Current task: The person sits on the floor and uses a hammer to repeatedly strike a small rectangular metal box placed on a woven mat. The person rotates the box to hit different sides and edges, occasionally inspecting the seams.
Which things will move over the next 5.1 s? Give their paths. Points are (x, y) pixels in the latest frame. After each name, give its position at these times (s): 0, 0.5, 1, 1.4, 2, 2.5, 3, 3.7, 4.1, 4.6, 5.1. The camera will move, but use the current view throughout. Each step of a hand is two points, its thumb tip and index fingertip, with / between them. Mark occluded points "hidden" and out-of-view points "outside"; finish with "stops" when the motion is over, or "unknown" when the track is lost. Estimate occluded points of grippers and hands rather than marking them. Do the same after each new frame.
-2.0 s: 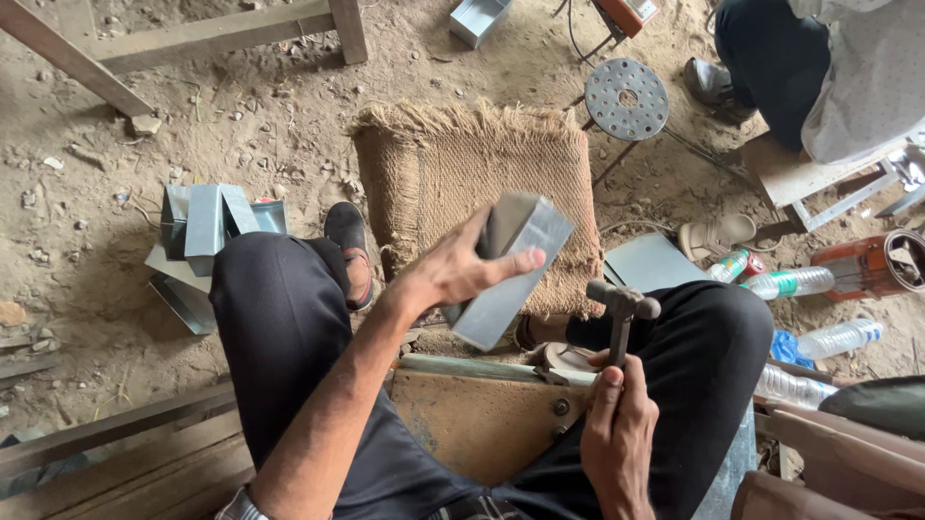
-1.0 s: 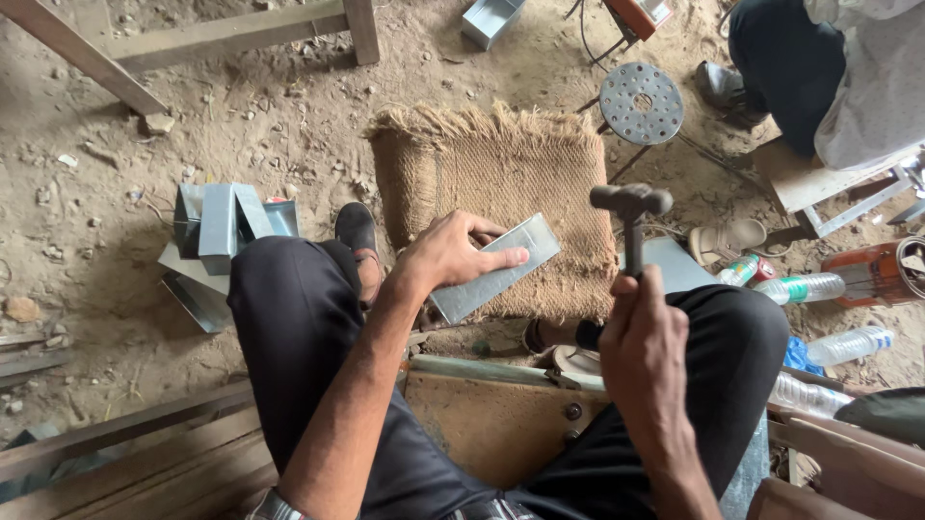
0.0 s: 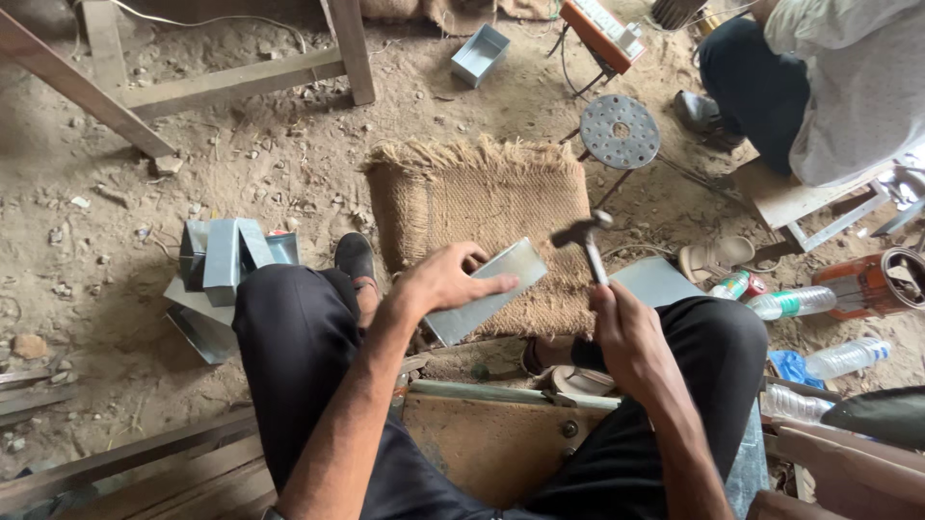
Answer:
open rectangular sheet-metal box: (487, 292) (531, 296) (517, 216) (535, 225) (500, 207) (499, 242) (548, 351) (510, 260) (500, 239) (511, 246) (504, 246)
ball-peen hammer: (596, 264) (616, 319) (601, 315) (600, 315) (603, 314) (601, 316) (640, 316) (621, 313) (573, 320) (551, 312) (562, 334)
left hand: (509, 286)/(483, 269) (536, 340)/(509, 244) (534, 252)/(519, 207) (554, 271)/(495, 198) (503, 246)/(456, 170) (483, 262)/(481, 215) (552, 297)/(566, 300) (492, 246)/(481, 223) (472, 215)/(475, 178) (470, 220)/(477, 186) (462, 219)/(475, 187)
right hand: (598, 290)/(593, 311) (615, 339)/(597, 355) (599, 331)/(586, 352) (596, 331)/(585, 351) (597, 329)/(584, 347) (595, 334)/(581, 351) (583, 333)/(612, 337) (615, 335)/(600, 348) (584, 347)/(575, 361) (554, 339)/(553, 352) (556, 366)/(557, 364)

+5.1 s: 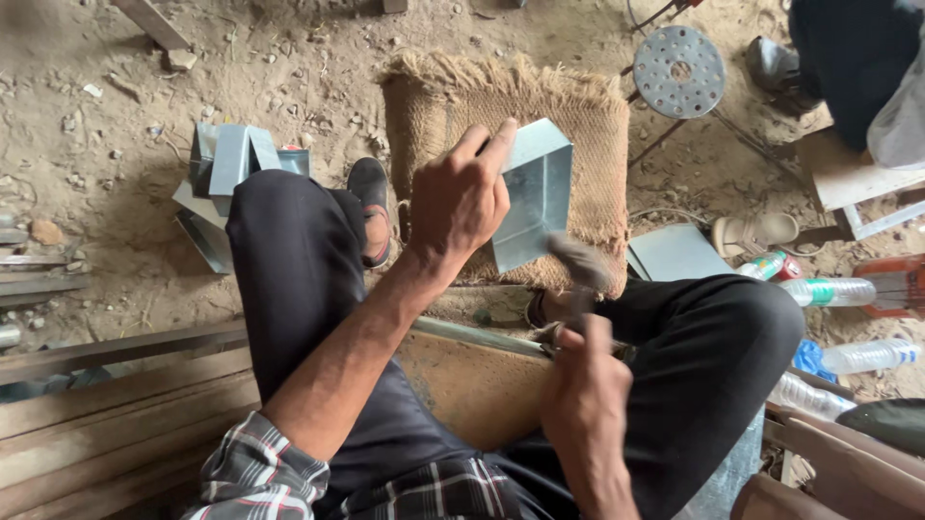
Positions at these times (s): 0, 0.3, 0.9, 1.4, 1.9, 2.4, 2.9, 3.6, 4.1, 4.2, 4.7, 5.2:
open rectangular sheet-metal box: (530, 194) (533, 192) (551, 202) (556, 209) (555, 210) (553, 208) (552, 203) (540, 184) (532, 246) (541, 254) (577, 208) (564, 210)
ball-peen hammer: (580, 300) (574, 293) (561, 303) (536, 306) (527, 313) (528, 315) (530, 310) (612, 332) (622, 282) (619, 276) (658, 251) (817, 230)
left hand: (488, 156)/(509, 119) (499, 168)/(515, 122) (515, 159)/(523, 131) (528, 165)/(531, 140) (532, 161)/(530, 141) (530, 158)/(524, 155) (526, 144)/(516, 151) (513, 168)/(489, 113) (522, 192)/(511, 173) (538, 196)/(527, 180) (574, 273)/(566, 142) (548, 272)/(553, 159)
right hand: (567, 333)/(569, 332) (570, 340)/(571, 346) (558, 337)/(567, 350) (530, 337)/(544, 343) (522, 338)/(536, 335) (526, 344)/(542, 341) (530, 343)/(543, 334) (601, 362)/(588, 372) (556, 315)/(602, 318) (553, 303)/(589, 306) (606, 256)/(624, 270) (779, 275)/(831, 223)

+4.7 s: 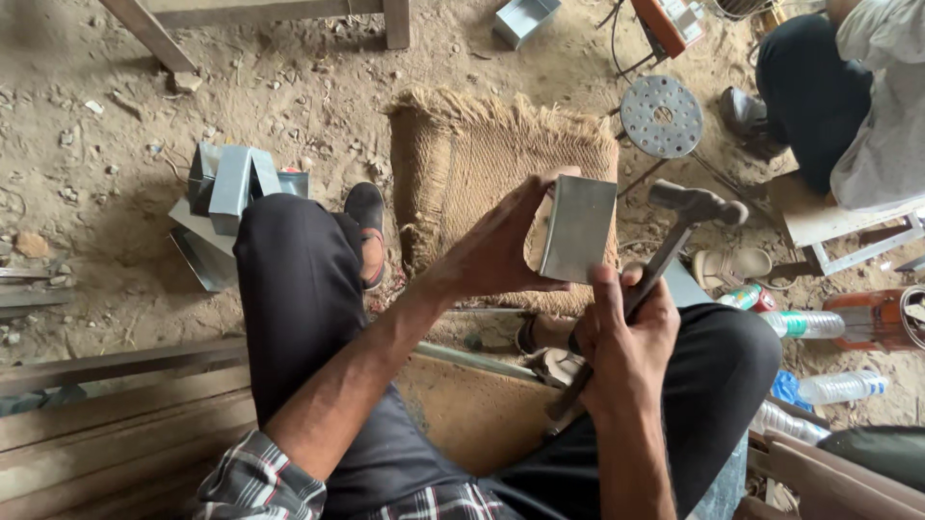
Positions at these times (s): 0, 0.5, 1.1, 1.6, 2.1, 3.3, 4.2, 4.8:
open rectangular sheet-metal box: (577, 230) (562, 232) (561, 232) (562, 231) (568, 230) (567, 239) (510, 260) (514, 267)
ball-peen hammer: (653, 270) (795, 251) (700, 243) (651, 241) (762, 263) (709, 246) (601, 281) (587, 287)
left hand: (573, 291)/(566, 169) (547, 290)/(552, 184) (543, 290)/(548, 184) (536, 293)/(534, 182) (545, 293)/(539, 183) (547, 298)/(556, 192) (477, 218)/(541, 253) (484, 228)/(539, 259)
right hand: (605, 274)/(622, 288) (764, 290)/(806, 245) (690, 271)/(727, 215) (644, 265)/(662, 200) (736, 295)/(796, 243) (694, 273)/(738, 223) (593, 303)/(608, 262) (590, 308)/(604, 275)

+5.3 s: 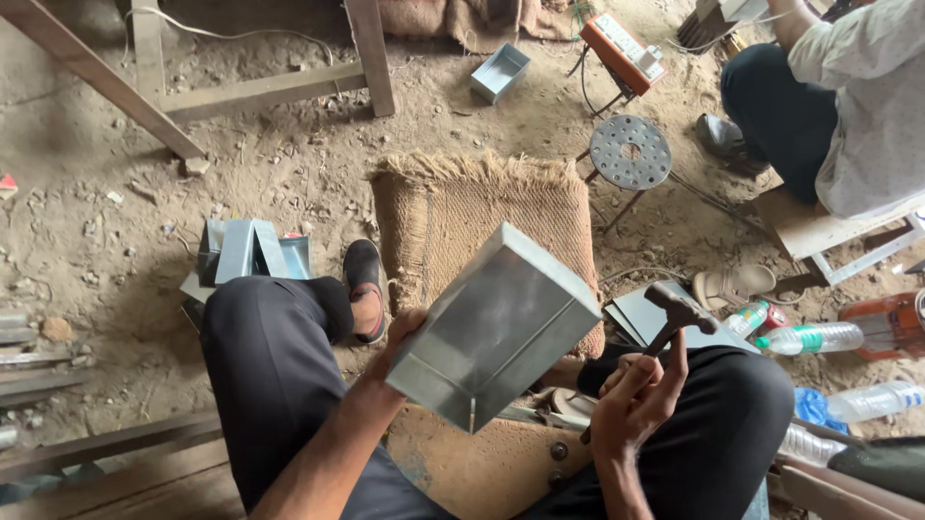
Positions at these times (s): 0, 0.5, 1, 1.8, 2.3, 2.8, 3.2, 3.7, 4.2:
open rectangular sheet-metal box: (494, 326) (492, 343) (526, 339) (570, 332) (568, 285) (566, 290) (560, 289) (556, 290) (511, 269)
ball-peen hammer: (658, 344) (634, 339) (629, 339) (635, 346) (643, 347) (582, 345) (573, 344) (563, 338) (650, 341)
left hand: (421, 305)/(470, 315) (406, 318)/(454, 329) (473, 307)/(515, 331) (557, 436)/(541, 275) (537, 337)/(622, 247) (530, 332)/(624, 261) (538, 338)/(622, 255) (501, 327)/(609, 260) (505, 272)/(461, 186)
right hand: (646, 355)/(681, 329) (627, 353)/(656, 322) (637, 347)/(616, 344) (620, 350)/(610, 340) (632, 365)/(643, 332) (586, 381)/(579, 335) (585, 384)/(578, 337) (572, 374)/(564, 326) (635, 363)/(661, 331)

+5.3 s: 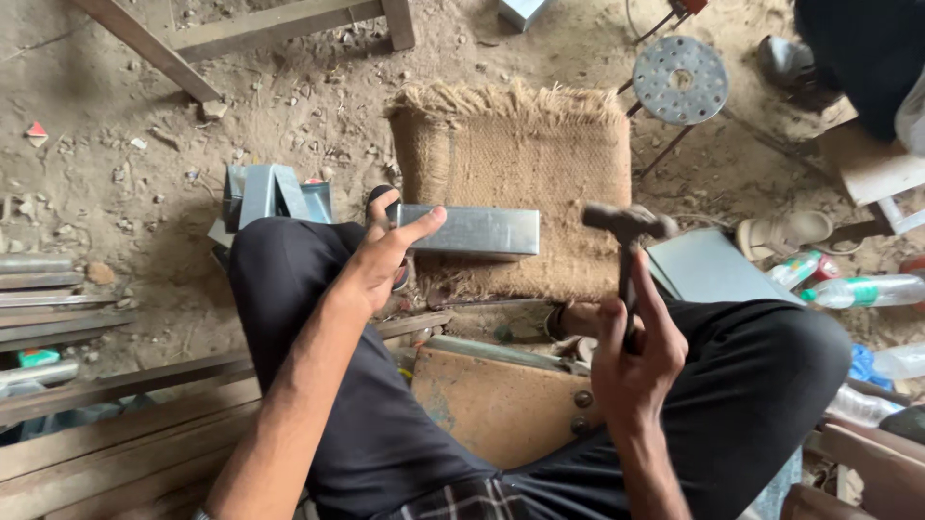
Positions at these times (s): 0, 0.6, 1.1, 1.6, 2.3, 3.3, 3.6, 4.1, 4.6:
open rectangular sheet-metal box: (467, 233) (513, 225) (560, 235) (571, 239) (573, 237) (566, 230) stops
ball-peen hammer: (627, 269) (645, 345) (618, 299) (600, 255) (601, 227) (569, 237) (597, 221) (544, 264) (562, 238)
left hand: (438, 219)/(391, 193) (525, 259)/(510, 222) (564, 271)/(536, 240) (579, 273)/(546, 256) (575, 274)/(550, 255) (557, 275)/(551, 251) (541, 282)/(552, 249) (538, 282)/(552, 249) (559, 272)/(555, 246)
right hand: (613, 302)/(639, 259) (636, 378)/(664, 334) (632, 345)/(634, 290) (611, 307)/(600, 242) (618, 293)/(607, 221) (592, 287)/(570, 226) (592, 281)/(580, 216) (576, 296)/(546, 220) (586, 284)/(556, 212)

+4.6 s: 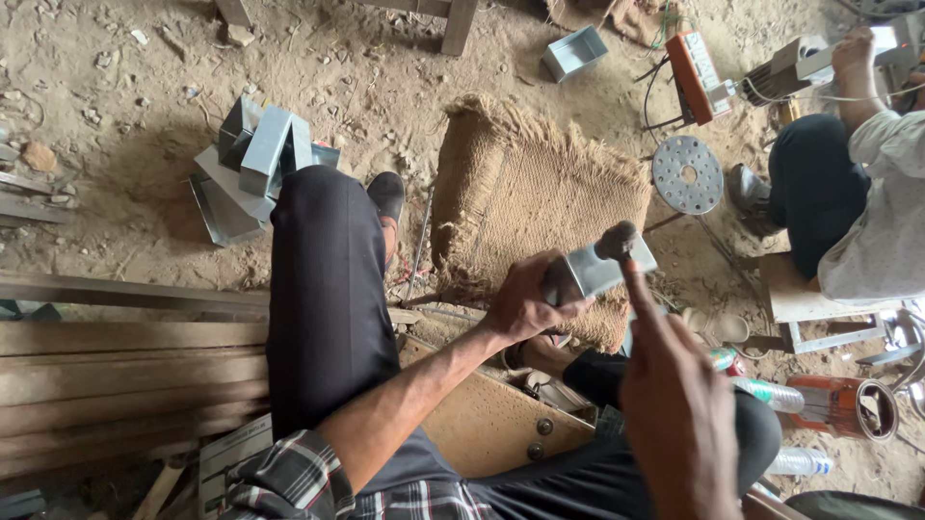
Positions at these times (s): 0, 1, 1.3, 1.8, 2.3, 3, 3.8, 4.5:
open rectangular sheet-metal box: (600, 269) (602, 270) (606, 270) (593, 274) (604, 298) (562, 255) (589, 264) (569, 260)
ball-peen hammer: (634, 282) (732, 285) (730, 332) (718, 361) (681, 375) (641, 341) (547, 322) (555, 316)
left hand: (584, 305)/(573, 278) (584, 304)/(571, 283) (579, 308)/(573, 282) (579, 302)/(571, 310) (561, 277)/(596, 279) (538, 326)/(585, 219) (555, 321)/(629, 233) (539, 314)/(609, 225)
right hand: (641, 332)/(640, 256) (720, 354)/(745, 286) (728, 375)/(754, 335) (686, 371)/(675, 379) (650, 355)/(666, 375) (637, 360)/(615, 364) (557, 354)/(562, 343) (559, 348)/(567, 350)

